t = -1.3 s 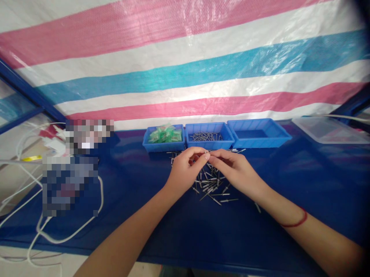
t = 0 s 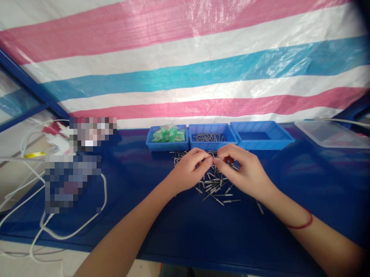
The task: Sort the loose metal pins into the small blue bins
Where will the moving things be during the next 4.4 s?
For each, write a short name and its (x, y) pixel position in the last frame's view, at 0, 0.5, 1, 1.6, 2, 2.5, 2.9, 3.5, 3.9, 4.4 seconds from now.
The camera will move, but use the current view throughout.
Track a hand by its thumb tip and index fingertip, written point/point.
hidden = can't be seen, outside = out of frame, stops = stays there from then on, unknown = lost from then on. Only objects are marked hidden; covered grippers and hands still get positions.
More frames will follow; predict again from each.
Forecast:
left hand: (212, 160)/(214, 163) (197, 153)/(199, 151) (187, 153)/(188, 156) (189, 151)/(188, 154) (198, 158)/(199, 159) (210, 160)/(205, 159) stops
right hand: (217, 160)/(221, 164) (214, 133)/(214, 131) (222, 153)/(219, 154) (223, 155)/(221, 158) (223, 155)/(220, 159) (220, 157)/(218, 160) (220, 157)/(217, 161) (217, 159)/(215, 163) stops

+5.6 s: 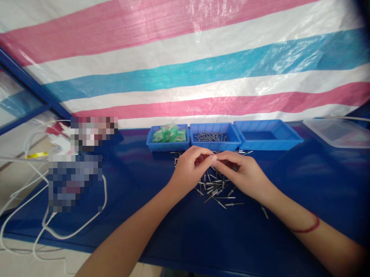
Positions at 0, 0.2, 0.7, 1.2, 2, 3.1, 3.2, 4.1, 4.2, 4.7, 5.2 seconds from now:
left hand: (214, 158)/(214, 157) (214, 158)/(216, 156) (212, 157)/(213, 154) (218, 161)/(217, 166) (194, 156)/(194, 159) (191, 158)/(193, 159) (198, 158)/(200, 158) (220, 171)/(217, 171) (219, 171)/(217, 172) (225, 165)/(224, 166) (222, 162)/(222, 160)
right hand: (213, 163)/(209, 162) (215, 161)/(207, 160) (214, 161)/(215, 160) (221, 160)/(230, 170) (219, 147)/(217, 145) (224, 159)/(221, 162) (230, 155)/(226, 157) (232, 154)/(227, 155) (231, 155)/(227, 156) (226, 157)/(222, 162) (224, 158)/(223, 161)

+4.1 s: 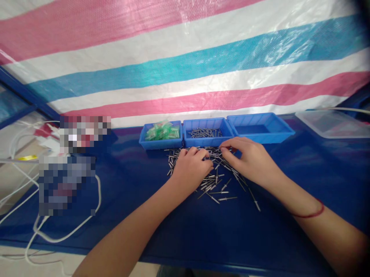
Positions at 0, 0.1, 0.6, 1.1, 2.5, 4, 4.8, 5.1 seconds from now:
left hand: (213, 167)/(211, 168) (212, 168)/(210, 168) (217, 162)/(216, 162) (214, 158)/(214, 156) (198, 157)/(199, 162) (170, 156)/(176, 157) (221, 164)/(219, 167) (229, 157)/(225, 161)
right hand: (224, 150)/(220, 151) (223, 151)/(219, 152) (218, 153)/(215, 158) (215, 154)/(215, 158) (211, 131)/(210, 133) (228, 144)/(224, 147) (238, 138)/(232, 140) (236, 139)/(231, 140)

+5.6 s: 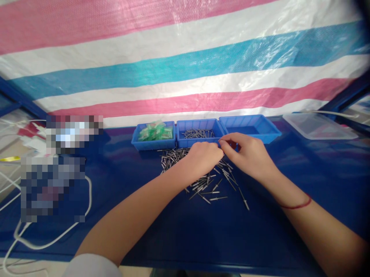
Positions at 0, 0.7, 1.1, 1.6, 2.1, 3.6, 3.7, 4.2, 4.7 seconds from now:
left hand: (217, 157)/(216, 158) (214, 157)/(212, 162) (215, 158)/(214, 161) (198, 159)/(198, 162) (201, 164)/(199, 166) (176, 154)/(179, 153) (180, 158)/(184, 154) (183, 166)/(193, 161) (157, 158)/(164, 157)
right hand: (223, 144)/(219, 145) (222, 144)/(218, 147) (221, 145)/(217, 147) (201, 158)/(201, 162) (201, 160)/(202, 162) (205, 129)/(206, 135) (207, 136)/(207, 140) (211, 151)/(203, 150) (195, 166)/(191, 167)

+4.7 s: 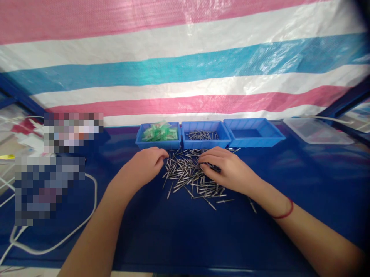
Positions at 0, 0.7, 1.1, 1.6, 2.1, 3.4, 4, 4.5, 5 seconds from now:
left hand: (164, 158)/(170, 158) (195, 164)/(196, 162) (195, 163)/(196, 162) (195, 162)/(196, 161) (194, 161)/(196, 160) (196, 158)/(195, 160) (202, 157)/(203, 156) (199, 156)/(202, 154) (204, 162)/(206, 165)
right hand: (202, 168)/(198, 168) (208, 164)/(204, 167) (204, 163)/(200, 164) (202, 162)/(201, 163) (205, 161)/(204, 165) (205, 162)/(203, 162) (203, 160)/(199, 164) (207, 159)/(208, 158) (210, 158)/(215, 163)

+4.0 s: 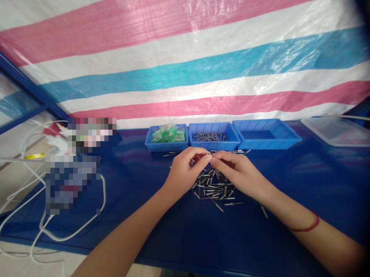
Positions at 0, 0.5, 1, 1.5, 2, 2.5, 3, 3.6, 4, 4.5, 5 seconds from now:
small metal pin: hidden hidden hidden hidden hidden hidden hidden (205, 152) (208, 155) stops
left hand: (209, 158)/(210, 157) (206, 157)/(209, 154) (210, 163)/(213, 166) (189, 158)/(190, 157) (194, 160)/(196, 158) (197, 159)/(195, 160) (198, 158)/(195, 159) (206, 159)/(207, 149) (211, 159)/(214, 158) (208, 159)/(209, 157) (207, 159)/(209, 157)
right hand: (210, 160)/(206, 164) (213, 160)/(215, 159) (217, 159)/(222, 164) (219, 133)/(218, 127) (213, 157)/(209, 158) (211, 161)/(206, 162) (211, 162)/(208, 165) (210, 159)/(209, 166) (212, 158)/(209, 169) (210, 160)/(210, 170) (214, 161)/(214, 158)

